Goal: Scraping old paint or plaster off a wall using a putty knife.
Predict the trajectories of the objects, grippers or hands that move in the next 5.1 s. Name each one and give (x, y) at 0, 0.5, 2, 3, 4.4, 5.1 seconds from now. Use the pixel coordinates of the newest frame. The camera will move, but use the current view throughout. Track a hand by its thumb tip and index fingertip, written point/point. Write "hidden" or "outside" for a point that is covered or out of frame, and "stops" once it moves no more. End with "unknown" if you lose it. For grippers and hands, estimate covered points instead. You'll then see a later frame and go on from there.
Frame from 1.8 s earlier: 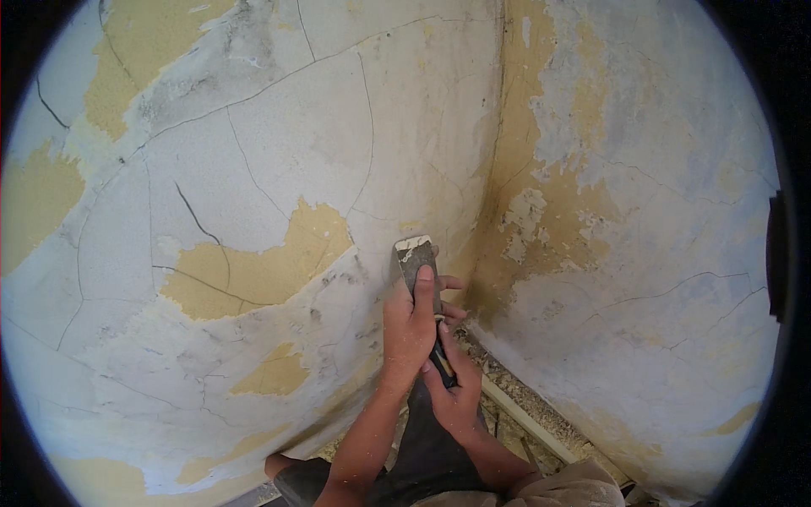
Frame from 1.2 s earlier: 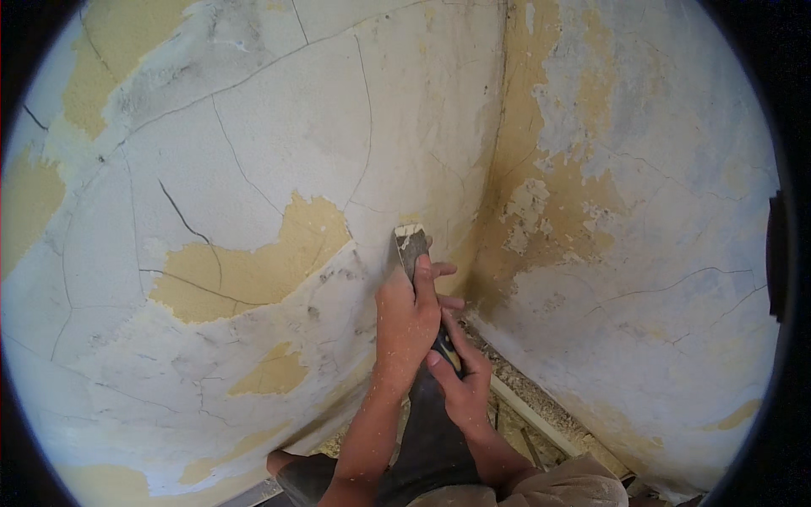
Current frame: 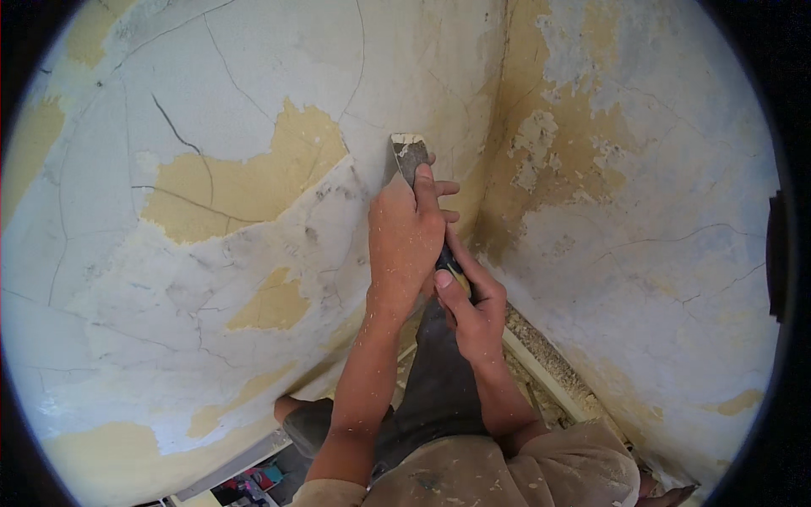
putty knife with black and yellow handle: (430, 215) (425, 223) (364, 272) stops
left hand: (425, 165)/(430, 169) (417, 175)/(432, 178) (327, 232)/(360, 211) (326, 231)/(364, 217) (330, 234)/(372, 240) (326, 231)/(372, 241)
right hand: (440, 279)/(446, 240) (436, 284)/(444, 246) (413, 333)/(407, 286) (409, 331)/(403, 281) (405, 336)/(400, 285) (409, 327)/(399, 281)

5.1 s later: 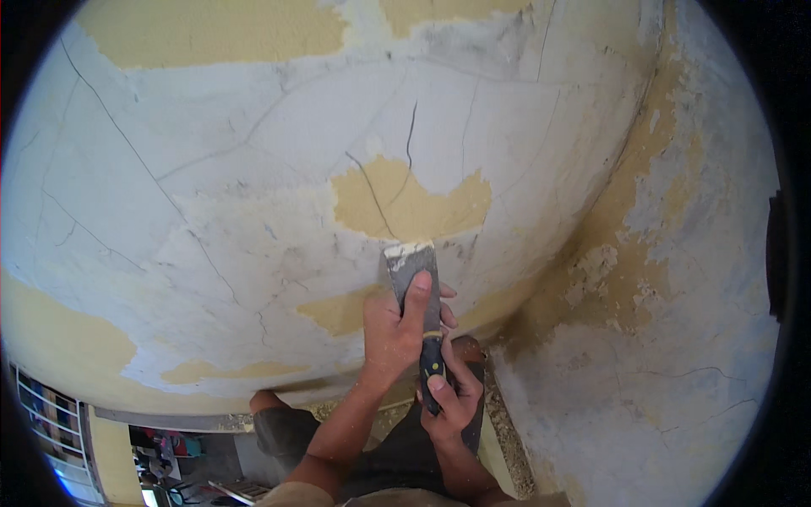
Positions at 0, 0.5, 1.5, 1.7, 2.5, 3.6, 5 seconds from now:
putty knife with black and yellow handle: (426, 323) (430, 315) (429, 323) (430, 323) (379, 293) (381, 302) (396, 315)
left hand: (421, 273)/(445, 297) (423, 269)/(446, 291) (422, 268)/(447, 292) (425, 270)/(447, 295) (358, 230)/(401, 253) (376, 246)/(405, 279) (384, 248)/(420, 276)
right hand: (438, 378)/(444, 338) (436, 366)/(446, 330) (439, 377)/(445, 337) (437, 376)/(444, 336) (424, 351)/(382, 338) (404, 341)/(360, 366) (429, 339)/(385, 366)

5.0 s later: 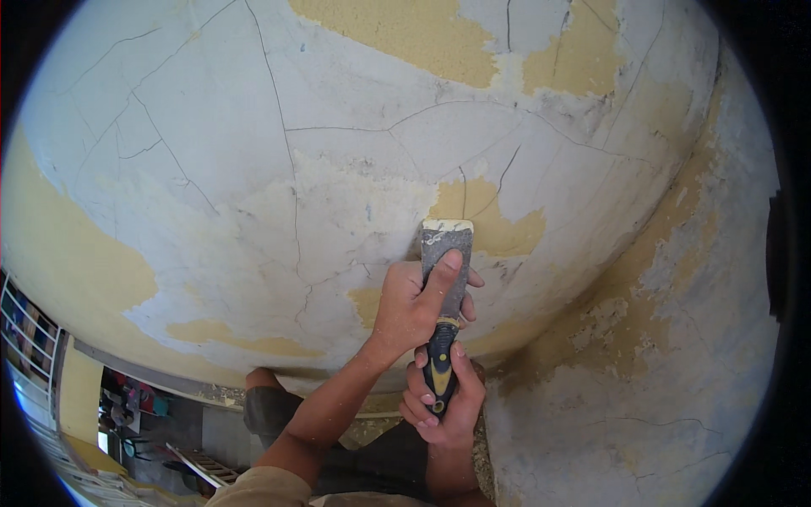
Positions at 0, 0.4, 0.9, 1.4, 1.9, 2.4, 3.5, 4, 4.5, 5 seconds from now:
putty knife with black and yellow handle: (445, 314) (446, 300) (448, 314) (452, 300) (456, 298) (452, 301) (449, 307) (443, 301) (426, 346) (552, 382)
left hand: (458, 252)/(471, 285) (456, 246)/(470, 282) (458, 253)/(472, 287) (460, 238)/(478, 270) (465, 238)/(480, 271) (464, 236)/(482, 270) (458, 251)/(473, 281) (445, 246)/(467, 276) (435, 301)/(445, 321) (408, 392)/(422, 397)
right hand: (464, 343)/(421, 360) (461, 337)/(420, 352) (468, 347)/(422, 361) (470, 338)/(423, 354) (475, 336)/(427, 352) (476, 333)/(430, 347) (465, 342)/(422, 356) (460, 340)/(415, 354) (439, 371)/(404, 378) (528, 394)/(526, 381)

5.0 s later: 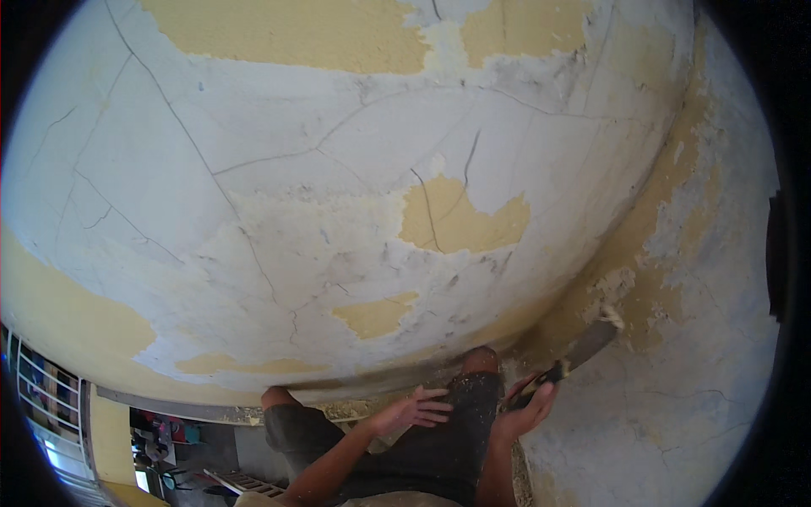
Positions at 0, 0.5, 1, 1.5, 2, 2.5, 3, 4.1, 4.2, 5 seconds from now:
putty knife with black and yellow handle: (564, 365) (546, 330) (492, 419) (526, 464) (528, 458) (526, 454) (533, 448) (543, 421) (494, 395) (422, 333)
left hand: (421, 391)/(436, 393) (399, 434)/(398, 419) (442, 464)/(454, 441) (374, 449)/(373, 425) (440, 414)/(436, 401) (446, 411)/(442, 388) (475, 429)/(479, 423) (436, 414)/(431, 410) (437, 381)/(443, 378) (424, 286)/(451, 290)
right hand: (540, 381)/(537, 367) (520, 347)/(542, 331) (504, 435)/(517, 422) (521, 480)/(529, 474) (525, 471)/(529, 472) (524, 467)/(525, 466) (529, 460)/(529, 461) (522, 444)/(542, 438) (481, 424)/(508, 411) (448, 378)/(395, 387)

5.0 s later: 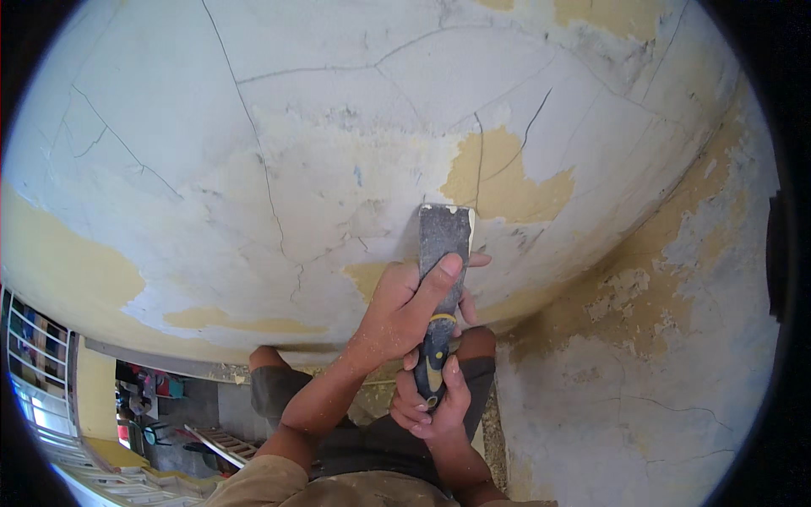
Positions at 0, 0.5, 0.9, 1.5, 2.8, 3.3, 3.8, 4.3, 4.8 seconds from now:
putty knife with black and yellow handle: (441, 304) (446, 298) (443, 304) (453, 300) (455, 302) (449, 305) (450, 307) (456, 304) (476, 273)
left hand: (455, 251)/(476, 261) (455, 247)/(483, 260) (460, 244)/(487, 262) (464, 245)/(492, 261) (464, 239)/(491, 257) (462, 239)/(488, 260) (465, 243)/(485, 266) (474, 235)/(493, 264) (476, 222)/(502, 237)
right hand: (460, 355)/(403, 360) (460, 352)/(406, 359) (464, 350)/(410, 357) (472, 351)/(423, 357) (480, 346)/(429, 358) (470, 345)/(422, 356) (473, 347)/(423, 358) (480, 343)/(431, 354) (499, 334)/(447, 346)

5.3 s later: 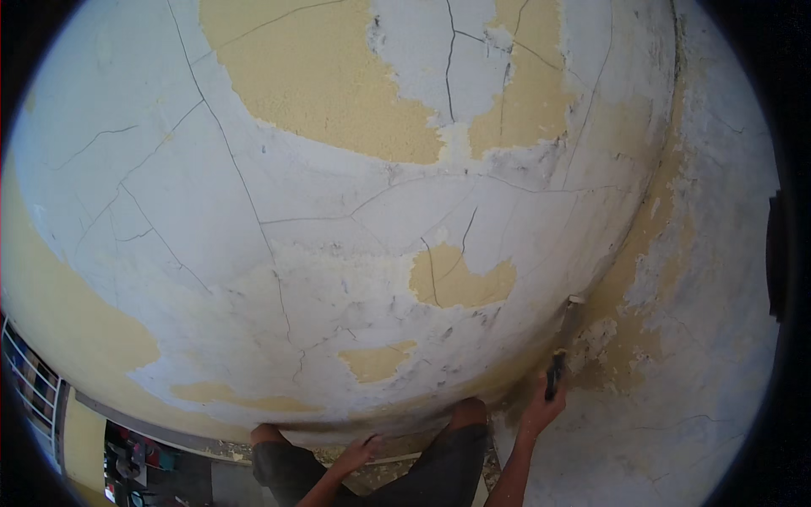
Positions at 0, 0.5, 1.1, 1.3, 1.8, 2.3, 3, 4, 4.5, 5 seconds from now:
putty knife with black and yellow handle: (561, 347) (510, 356) (443, 297) (440, 296) (441, 298) (453, 298) (452, 284) (479, 280) stops
left hand: (378, 436)/(382, 436) (414, 399)/(431, 380) (427, 186)/(451, 236) (428, 178)/(447, 231) (498, 314)/(466, 277) (551, 278)/(462, 268) (534, 267)/(461, 264) (557, 271)/(493, 265) (545, 277)/(495, 267) (550, 273)/(498, 259)
right hand: (548, 375)/(562, 366) (534, 406)/(496, 375) (480, 344)/(408, 330) (478, 341)/(405, 329) (476, 348)/(423, 347) (492, 345)/(443, 336) (488, 351)/(435, 337) (508, 343)/(456, 323) (501, 345)/(452, 318) (504, 342)/(455, 312)

